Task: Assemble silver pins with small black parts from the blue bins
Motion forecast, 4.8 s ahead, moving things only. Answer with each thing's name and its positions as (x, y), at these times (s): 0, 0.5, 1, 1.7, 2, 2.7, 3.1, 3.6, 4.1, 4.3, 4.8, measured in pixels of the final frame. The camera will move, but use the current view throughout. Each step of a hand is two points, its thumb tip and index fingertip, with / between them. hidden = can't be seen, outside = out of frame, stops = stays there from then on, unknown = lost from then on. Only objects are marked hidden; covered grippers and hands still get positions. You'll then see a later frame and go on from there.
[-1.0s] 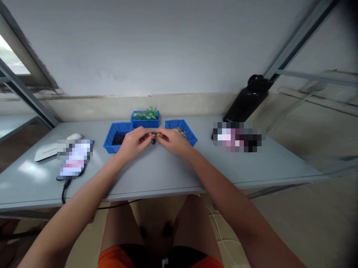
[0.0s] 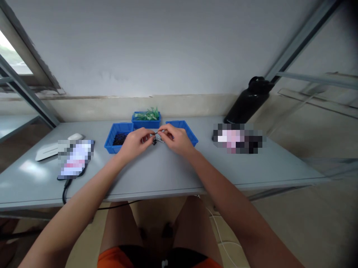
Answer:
silver pin: hidden hidden hidden hidden hidden hidden hidden (154, 137) (159, 159) (159, 159) (157, 146)
left hand: (154, 137)/(155, 135) (153, 135)/(155, 133) (154, 135)/(155, 133) (129, 126)/(124, 128) (143, 135)/(143, 134) (144, 140)/(142, 141) (145, 140)/(144, 141) (150, 140)/(152, 141) (154, 143)/(155, 144) (158, 156)/(156, 156) (154, 148)/(156, 151)
right hand: (159, 133)/(157, 133) (159, 132)/(158, 132) (156, 136)/(154, 137) (159, 145)/(156, 144) (156, 145)/(153, 144) (148, 152)/(149, 151) (154, 148)/(150, 149) (154, 136)/(151, 136) (153, 136)/(152, 138) (156, 134)/(155, 136) (155, 137)/(154, 140)

